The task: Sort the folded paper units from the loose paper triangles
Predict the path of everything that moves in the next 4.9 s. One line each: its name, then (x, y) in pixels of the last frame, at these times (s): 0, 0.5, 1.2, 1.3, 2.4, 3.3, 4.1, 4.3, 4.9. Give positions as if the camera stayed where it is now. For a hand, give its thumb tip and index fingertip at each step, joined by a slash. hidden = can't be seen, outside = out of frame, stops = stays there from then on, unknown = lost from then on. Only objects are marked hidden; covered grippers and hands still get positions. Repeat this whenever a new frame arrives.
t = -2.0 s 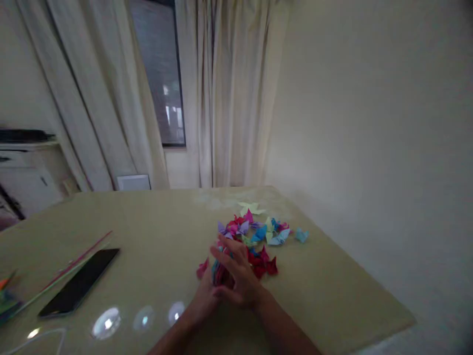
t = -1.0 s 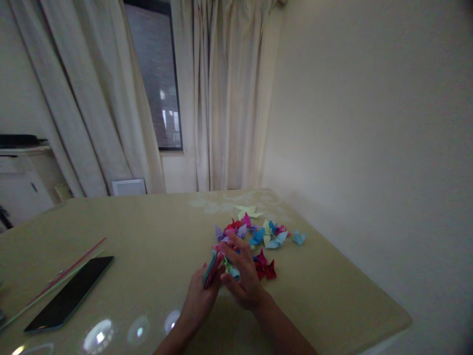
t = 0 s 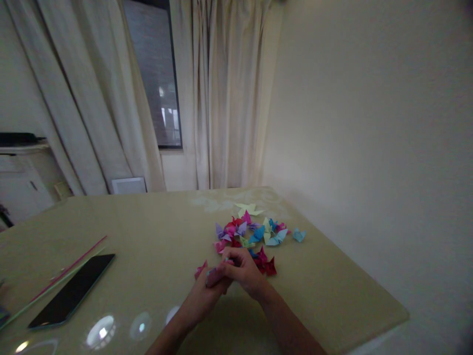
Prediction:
stack of colored paper triangles: (216, 277) (226, 290) (215, 267) (214, 266) (214, 267) (216, 256) (204, 253) (192, 252) (186, 254)
left hand: (235, 271)/(229, 284) (244, 299)/(235, 297) unknown
right hand: (218, 268)/(224, 270) (222, 280)/(225, 281) (231, 245)/(226, 238) (231, 247)/(228, 234) (211, 289)/(207, 259) (222, 249)/(228, 237) (224, 244)/(225, 252) (241, 231)/(238, 236) (233, 237)/(230, 234)

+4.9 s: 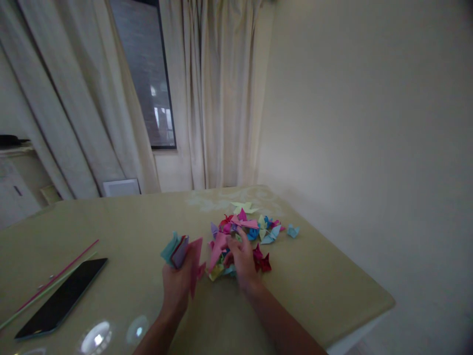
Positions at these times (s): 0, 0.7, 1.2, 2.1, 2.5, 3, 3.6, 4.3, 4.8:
stack of colored paper triangles: (180, 254) (192, 254) (203, 257) (188, 255) (203, 259) (208, 258) hidden hidden hidden
pile of colorful origami pieces: (246, 239) (246, 239) (246, 239) (246, 239) (246, 239) (246, 239) (245, 241) (234, 237) (222, 235)
left hand: (199, 244)/(197, 247) (213, 253)/(210, 254) (219, 258)/(217, 256) (198, 250)/(204, 260) (218, 256)/(216, 254) (220, 259)/(218, 274) (238, 267)/(242, 244) (207, 272)/(204, 247) (212, 278)/(210, 250)
right hand: (227, 236)/(225, 233) (224, 239)/(227, 251) (217, 247)/(215, 254) (245, 224)/(240, 228) (219, 246)/(219, 248) (214, 252)/(215, 254) (272, 222)/(288, 219) (266, 228)/(286, 219) (237, 219)/(234, 208)

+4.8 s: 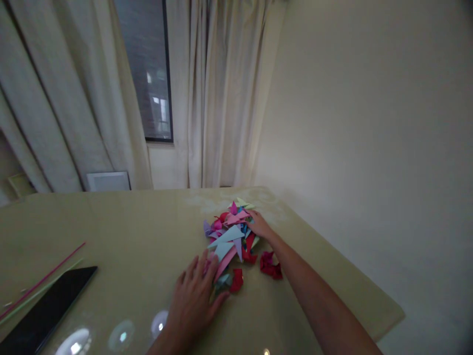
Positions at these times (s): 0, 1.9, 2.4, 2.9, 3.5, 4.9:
pale green paper pinwheel: (243, 204) (229, 200) (199, 219) (213, 227) (217, 248) (200, 215)
pile of colorful origami pieces: (231, 242) (192, 250) (190, 262) (194, 271) (194, 270) (184, 244)
left hand: (220, 289)/(217, 258) (168, 244)/(153, 235) (167, 244)/(160, 233) (174, 245)/(169, 237) (170, 243)/(172, 233) (167, 239)/(135, 228)
right hand: (243, 223)/(239, 211) (222, 205)/(224, 203) (186, 250)/(181, 233) (193, 254)/(192, 245) (216, 235)/(211, 220) (193, 228)/(193, 199)

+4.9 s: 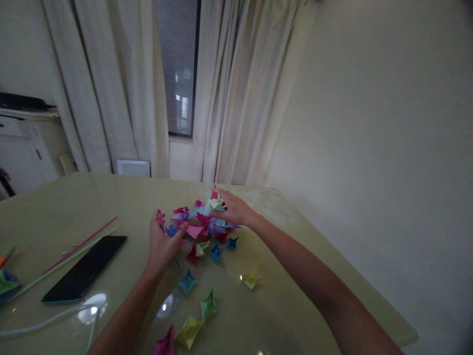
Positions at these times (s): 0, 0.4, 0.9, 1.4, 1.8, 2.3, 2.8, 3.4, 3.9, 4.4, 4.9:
pale green paper pinwheel: (215, 205) (240, 228) (240, 228) (240, 228) (240, 228) (237, 237) (238, 240) (241, 241) (244, 247) (260, 210) (260, 210)
light blue paper crane: hidden hidden hidden hidden (232, 194) (226, 232) (226, 232) (226, 232) (226, 232) (226, 232) (250, 236)
green folded paper unit: (208, 306) (208, 306) (208, 306) (208, 306) (208, 306) (208, 306) (208, 306) (208, 306) (225, 279) (236, 260) (233, 259)
pink folded paper unit: hidden hidden hidden hidden hidden (224, 246) (223, 250) hidden hidden (237, 241) (237, 241)
yellow folded paper unit: (251, 280) (251, 280) (251, 280) (251, 280) (251, 280) (259, 271) (242, 261) (226, 251) (219, 250) (213, 248) (213, 248)
left hand: (186, 221)/(160, 209) (182, 223)/(176, 216) (190, 228)/(187, 219) (204, 243)/(198, 219) (182, 226)/(176, 212) (237, 281)/(249, 262) (225, 270)/(233, 265) (226, 256)/(217, 234) (227, 253)/(223, 240) (232, 278)/(239, 268) (226, 267)/(230, 264)
right hand: (209, 215)/(210, 190) (182, 319)/(181, 275) (213, 255)/(213, 238) (208, 237)/(206, 217) (219, 202)/(220, 187) (251, 235)/(247, 229) (243, 248)/(238, 244) (260, 232)/(255, 235) (250, 242)/(250, 242) (268, 216)/(269, 215) (253, 241)/(253, 239)

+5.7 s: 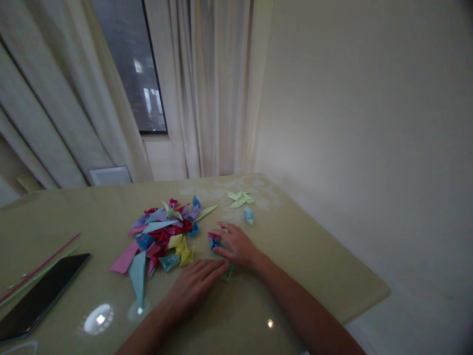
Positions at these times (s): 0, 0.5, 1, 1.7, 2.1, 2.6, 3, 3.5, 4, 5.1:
green folded paper unit: (228, 273) (238, 293) (238, 293) (238, 293) (238, 293) (238, 293) (240, 294) (252, 275) stops
blue folded paper unit: (215, 244) (214, 249) (213, 253) (236, 271) (236, 271) (236, 271) (234, 270) (252, 262) stops
pink folded paper unit: (214, 237) (223, 239) (224, 244) (226, 252) (227, 251) (227, 251) (235, 258) (242, 254) (248, 250) (248, 250)
yellow folded paper unit: (185, 255) (209, 264) (211, 268) (221, 278) (221, 278) (221, 278) (221, 303) (245, 278) (242, 287) (242, 287)
teal folded paper unit: (169, 262) (169, 262) (185, 274) (206, 289) (221, 277) stops
left hand: (208, 275)/(228, 267) (204, 266)/(206, 266) (192, 255)/(194, 249) (214, 271)/(221, 250) (195, 237)/(201, 231) (222, 242)/(224, 244) (235, 302)/(239, 251) (257, 294)/(257, 257) (176, 242)/(186, 235) (183, 222)/(181, 219)
right hand: (214, 248)/(211, 230) (218, 248)/(215, 236) (215, 257)/(209, 243) (223, 239)/(215, 237) (233, 225)/(233, 232) (244, 218)/(244, 223) (244, 218)/(246, 226) (243, 219)/(243, 227) (236, 223)/(232, 231) (240, 218)/(239, 227)

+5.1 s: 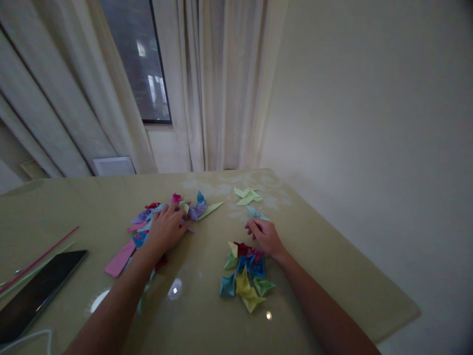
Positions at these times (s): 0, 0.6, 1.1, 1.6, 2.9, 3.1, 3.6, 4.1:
light blue paper crane: (256, 214) (256, 215) (261, 212) (266, 216) stops
pale green paper crane: (184, 207) (187, 213) (187, 202) (247, 220) hidden hidden (254, 217) (254, 217)
purple paper crane: hidden hidden (197, 231) (197, 231) (240, 220) (241, 224) (285, 206) (279, 214)
purple paper crane: (197, 211) (197, 211) (197, 211) (197, 211) (197, 211) (197, 211) (202, 215) (206, 220)
left hand: (187, 220)/(185, 217) (188, 216)/(189, 209) (194, 205)/(190, 196) (247, 215)/(247, 214) (243, 223)/(243, 209) (245, 224)/(244, 205) (204, 219)/(205, 215) (205, 212)/(206, 209)
right hand: (249, 219)/(247, 228) (260, 216)/(255, 210) (264, 213)/(260, 211) (269, 215)/(264, 209) (240, 228)/(242, 215) (240, 227)/(241, 221) (280, 205)/(283, 207) (273, 212)/(279, 214)

